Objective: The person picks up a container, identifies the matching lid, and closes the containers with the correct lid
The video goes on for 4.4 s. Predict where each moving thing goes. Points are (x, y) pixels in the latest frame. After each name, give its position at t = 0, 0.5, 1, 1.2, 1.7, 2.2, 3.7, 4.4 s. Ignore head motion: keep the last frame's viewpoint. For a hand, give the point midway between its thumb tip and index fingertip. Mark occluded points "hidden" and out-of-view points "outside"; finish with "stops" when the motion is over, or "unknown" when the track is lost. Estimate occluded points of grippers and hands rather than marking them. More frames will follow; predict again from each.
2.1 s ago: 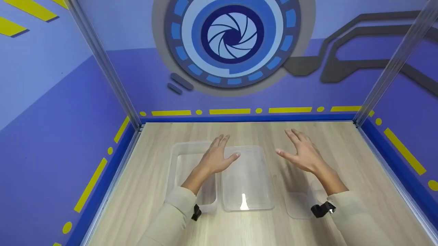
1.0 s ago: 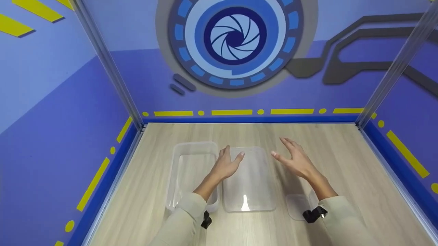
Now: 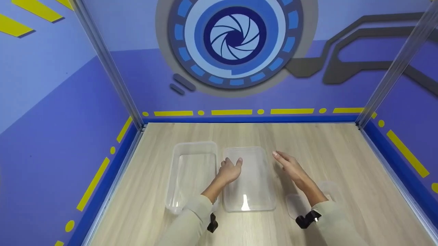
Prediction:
large rectangular translucent lid: (248, 178) (248, 178) (250, 178) (250, 178) (252, 175) (256, 166) (256, 154) (255, 152)
left hand: (235, 160) (234, 164) (234, 164) (234, 164) (234, 160) (235, 152) (233, 146) (231, 145)
right hand: (277, 155) (273, 161) (271, 164) (270, 166) (274, 159) (283, 150) (286, 145) (283, 148)

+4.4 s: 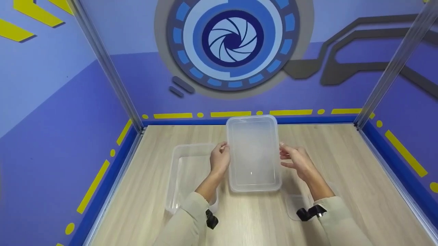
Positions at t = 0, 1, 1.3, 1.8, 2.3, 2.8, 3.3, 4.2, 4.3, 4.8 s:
large rectangular translucent lid: (254, 153) (251, 148) (252, 144) (254, 142) (255, 142) (254, 142) (255, 144) (251, 152) (251, 153) (248, 155)
left hand: (230, 146) (227, 143) (226, 142) (225, 142) (226, 145) (227, 147) (227, 147) (225, 154) stops

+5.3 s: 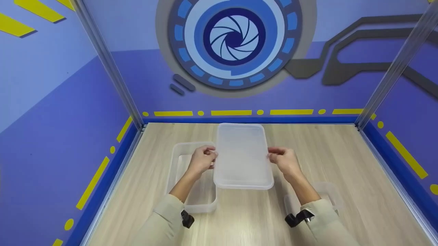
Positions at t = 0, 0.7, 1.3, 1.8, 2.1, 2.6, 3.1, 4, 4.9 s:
large rectangular translucent lid: (243, 155) (231, 155) (219, 154) (212, 156) (207, 156) (200, 157) (195, 159) (192, 165) (192, 172)
left hand: (219, 154) (208, 155) (196, 154) (188, 155) (184, 156) (177, 157) (173, 159) (169, 166) (170, 173)
right hand: (270, 154) (260, 153) (248, 152) (241, 153) (237, 152) (230, 153) (225, 154) (220, 160) (220, 167)

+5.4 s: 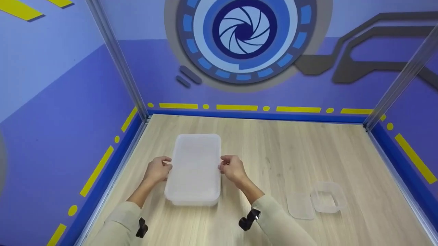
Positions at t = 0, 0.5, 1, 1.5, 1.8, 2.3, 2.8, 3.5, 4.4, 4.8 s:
left hand: (174, 165) (175, 163) (175, 164) (178, 162) (177, 162) (178, 160) (187, 155) (209, 152) (234, 147) (240, 149)
right hand: (223, 164) (224, 164) (223, 164) (225, 164) (225, 164) (226, 162) (229, 161) (231, 157) (248, 152) (256, 150)

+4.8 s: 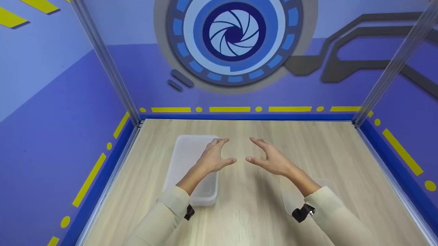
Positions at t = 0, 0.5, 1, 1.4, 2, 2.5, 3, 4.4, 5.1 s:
right hand: (251, 150) (260, 151) (265, 154) (269, 154) (274, 158) (280, 166) (284, 176) (291, 194) (298, 204)

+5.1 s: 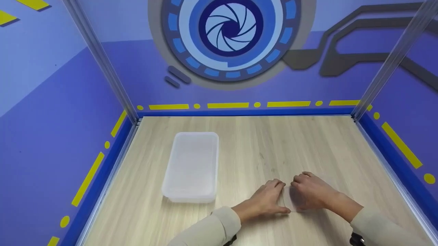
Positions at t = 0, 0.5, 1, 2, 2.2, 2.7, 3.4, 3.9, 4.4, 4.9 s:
small square translucent lid: (296, 198) (296, 198) (293, 197) (285, 193) (283, 190) (280, 182) (277, 169) (274, 161) (274, 160) (277, 158)
left hand: (290, 199) (292, 200) (290, 198) (283, 193) (281, 190) (277, 183) (269, 166) (266, 163) (266, 162) (268, 156)
right hand: (298, 199) (299, 202) (296, 202) (289, 194) (287, 192) (285, 185) (286, 172) (286, 167) (288, 163) (289, 158)

